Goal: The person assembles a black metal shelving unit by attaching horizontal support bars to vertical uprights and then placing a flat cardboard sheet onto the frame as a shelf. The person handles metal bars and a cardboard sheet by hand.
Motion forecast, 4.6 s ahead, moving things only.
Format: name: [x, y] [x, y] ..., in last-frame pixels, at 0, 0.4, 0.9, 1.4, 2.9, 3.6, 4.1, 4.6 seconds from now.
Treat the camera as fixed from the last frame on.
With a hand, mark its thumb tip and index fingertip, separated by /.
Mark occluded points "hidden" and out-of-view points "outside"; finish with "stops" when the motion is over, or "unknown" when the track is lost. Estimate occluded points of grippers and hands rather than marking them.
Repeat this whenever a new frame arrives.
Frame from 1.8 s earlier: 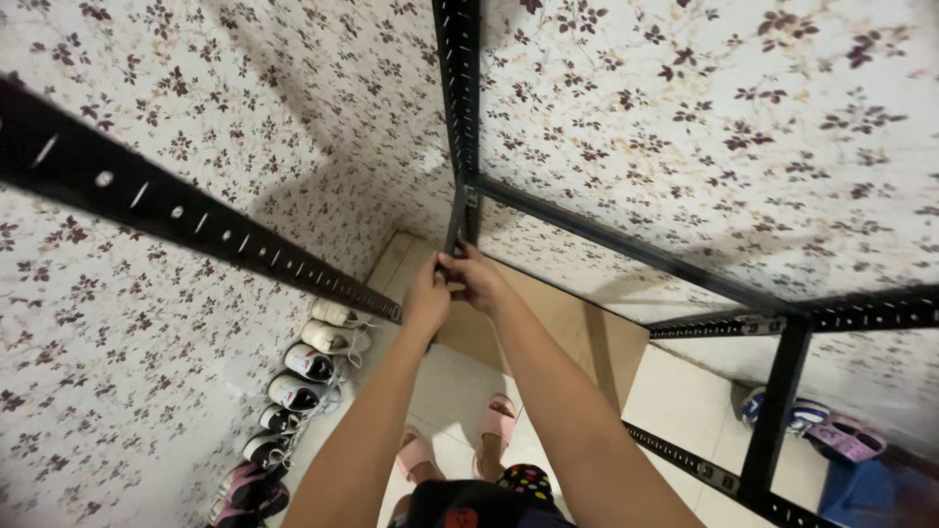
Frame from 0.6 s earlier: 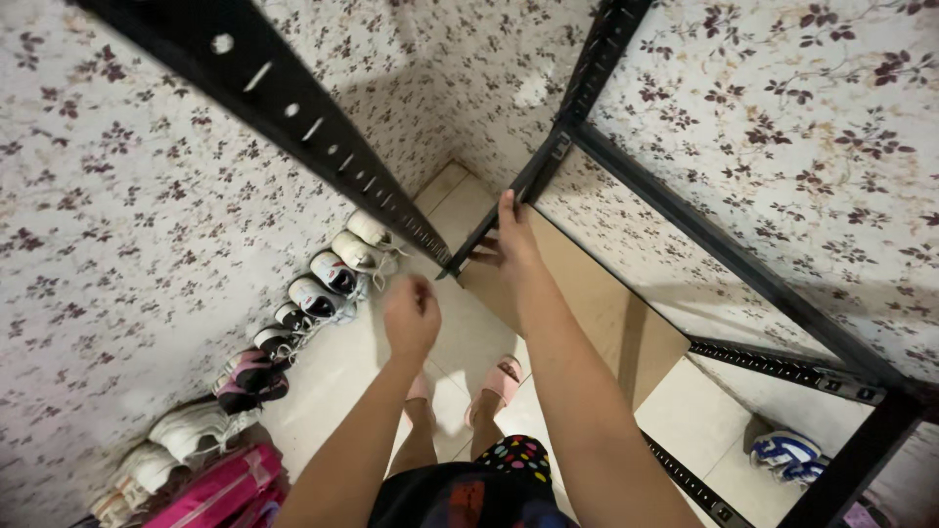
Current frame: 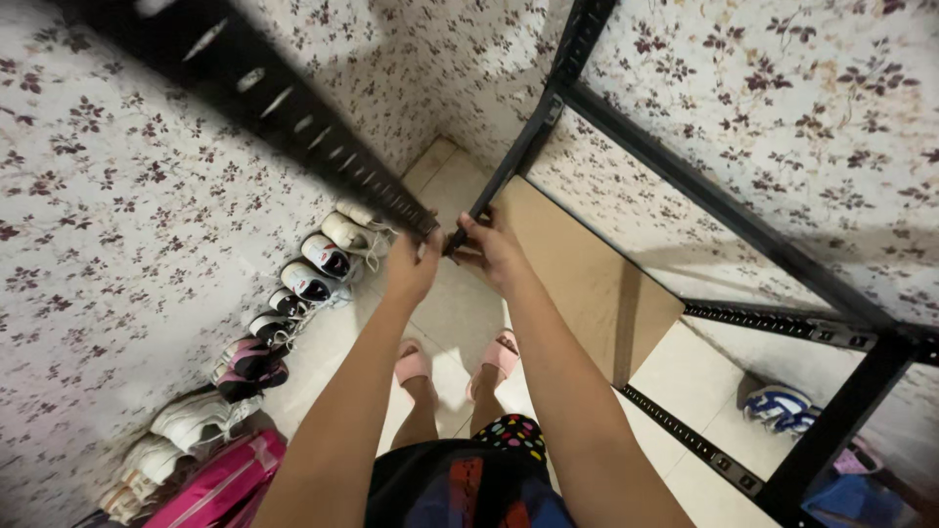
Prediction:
short black metal support bar: [500, 175] [503, 155] [503, 152] [505, 148] stops
black slotted metal upright: [301, 129] [272, 167] [278, 168] [287, 173] [279, 176] [276, 177] [277, 172] [277, 183]
left hand: [441, 235]/[431, 215] [439, 253]/[431, 231] [447, 248]/[437, 234] [444, 248]/[437, 230] [446, 244]/[438, 212] [446, 246]/[439, 227] stops
right hand: [465, 218]/[474, 209] [456, 193]/[462, 189] [456, 192]/[467, 187] [453, 194]/[458, 189] [453, 197]/[463, 185] [453, 194]/[460, 188] [458, 192]/[459, 187] [454, 200]/[463, 188]

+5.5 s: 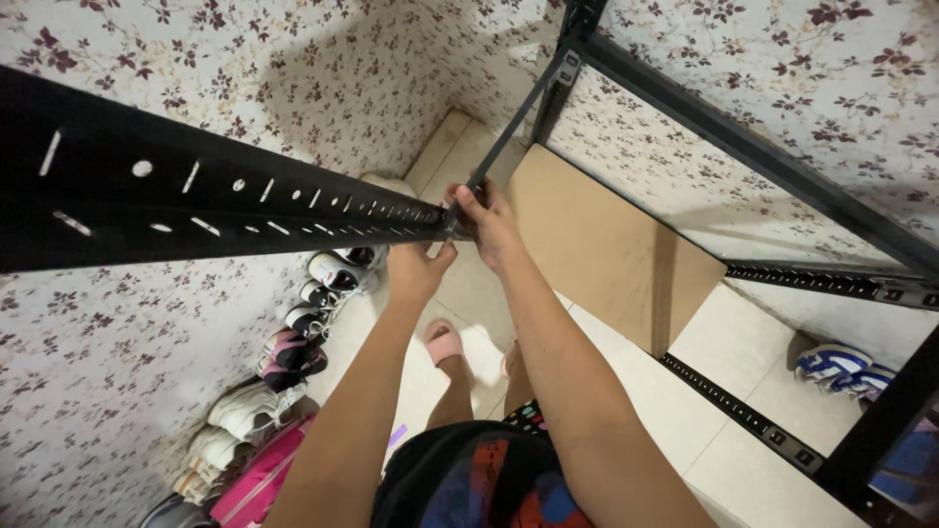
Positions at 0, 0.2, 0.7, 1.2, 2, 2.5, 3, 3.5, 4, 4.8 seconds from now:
black slotted metal upright: [242, 201] [246, 206] [255, 194] [258, 209] [251, 223] [252, 205] [253, 175] [248, 182] [259, 143] [257, 141]
right hand: [465, 188]/[467, 177] [463, 188]/[467, 177] [461, 186]/[467, 175] [461, 184]/[473, 172] [456, 187]/[469, 174] [458, 182]/[468, 172] [448, 189]/[456, 198] [448, 187]/[458, 198] [455, 186]/[459, 196] [457, 187]/[466, 196]

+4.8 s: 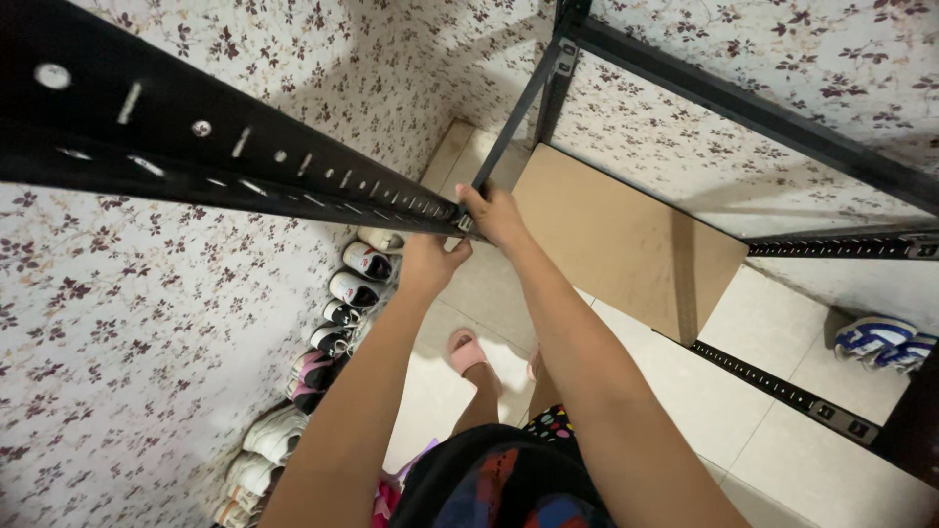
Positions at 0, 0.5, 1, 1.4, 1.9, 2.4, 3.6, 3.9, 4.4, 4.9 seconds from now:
black slotted metal upright: [267, 157] [264, 161] [268, 168] [260, 167] [257, 170] [256, 183] [252, 182] [251, 182] [247, 190] [259, 166]

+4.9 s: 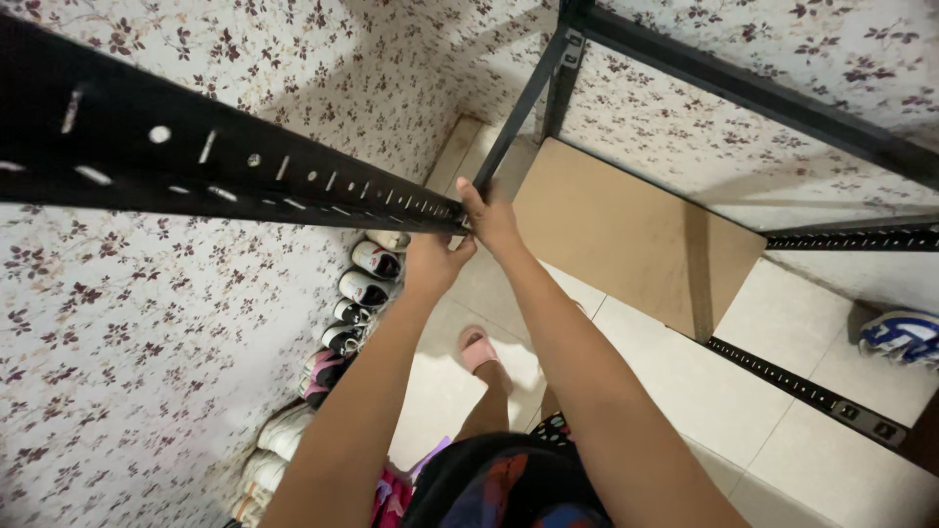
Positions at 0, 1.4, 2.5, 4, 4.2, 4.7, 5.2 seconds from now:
short black metal support bar: [515, 119] [507, 140] [504, 137] [501, 130] stops
black slotted metal upright: [264, 173] [473, 229] [475, 232] [476, 233] [476, 231] [474, 227] [473, 222]
left hand: [474, 239]/[462, 222] [452, 215]/[429, 185] [421, 205]/[419, 166] [435, 202]/[446, 175] [435, 197]/[445, 174] [430, 192]/[442, 171] [430, 181]/[439, 162]
right hand: [462, 184]/[480, 185] [449, 183]/[457, 160] [451, 207]/[460, 171] [453, 197]/[450, 165] [454, 197]/[448, 166] [456, 197]/[450, 163] [460, 190]/[452, 162]

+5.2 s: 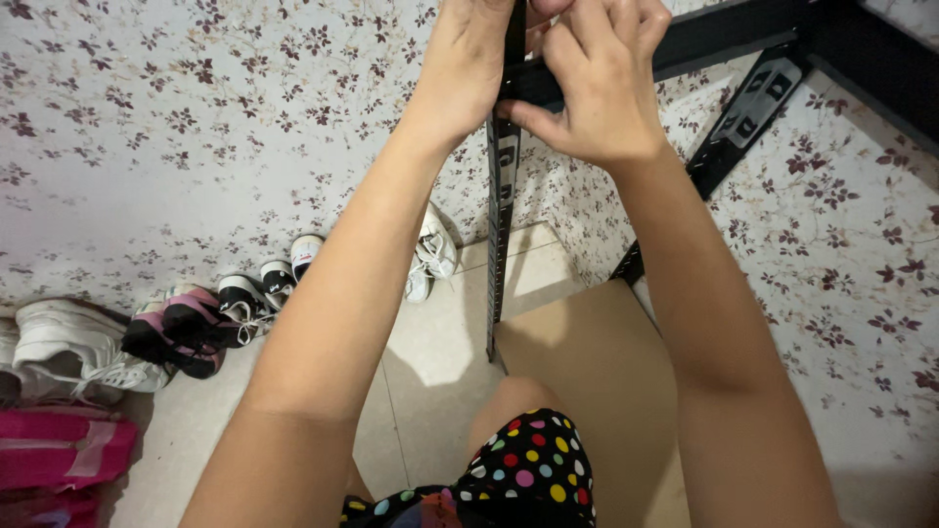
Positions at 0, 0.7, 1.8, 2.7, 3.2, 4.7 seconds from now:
short black metal support bar: [665, 48] [665, 53] [670, 43] [671, 52] [676, 55] [688, 18]
left hand: outside/[541, 7] outside/[545, 5] outside/[542, 10] outside/[553, 5] outside/[560, 0] outside
right hand: [523, 118]/[552, 52] [517, 120]/[551, 54] [518, 98]/[550, 52] [536, 122]/[556, 51] [533, 126]/[559, 58] [528, 93]/[559, 21]

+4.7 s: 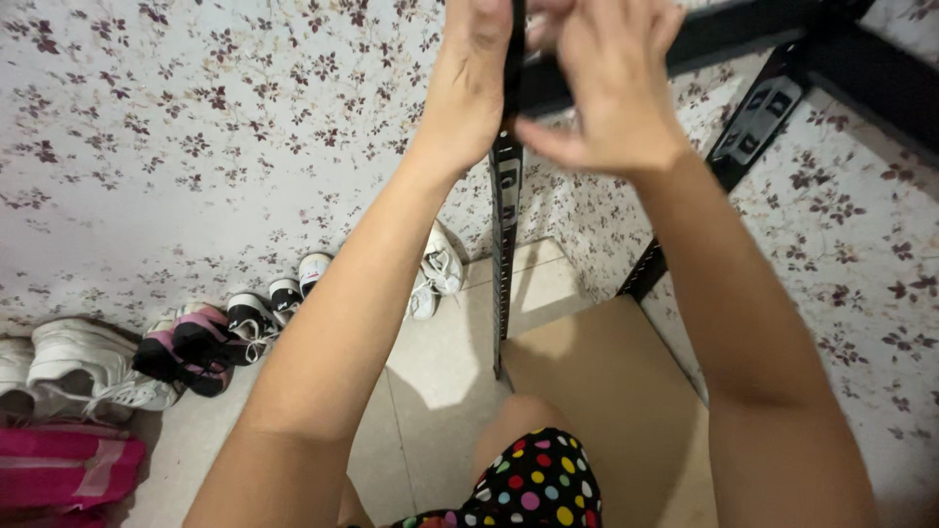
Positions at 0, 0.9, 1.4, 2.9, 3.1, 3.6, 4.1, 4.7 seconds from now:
short black metal support bar: [676, 44] [638, 62] [634, 64] [640, 64] [642, 66] [641, 74] stops
black slotted metal upright: [508, 173] [488, 162] [485, 161] [491, 157] [490, 159] [492, 161] [497, 166] [495, 168]
left hand: [485, 7]/outside [497, 169]/[497, 165] [495, 165]/[498, 162] [500, 171]/[501, 159] [499, 170]/[501, 164] [508, 173]/[505, 169] [500, 198]/[500, 163] [502, 198]/[498, 167]
right hand: [528, 116]/[555, 50] [502, 149]/[528, 84] [499, 144]/[530, 101] [506, 146]/[529, 85] [503, 150]/[530, 89] [505, 149]/[529, 91] [505, 158]/[529, 102] [501, 156]/[532, 106]

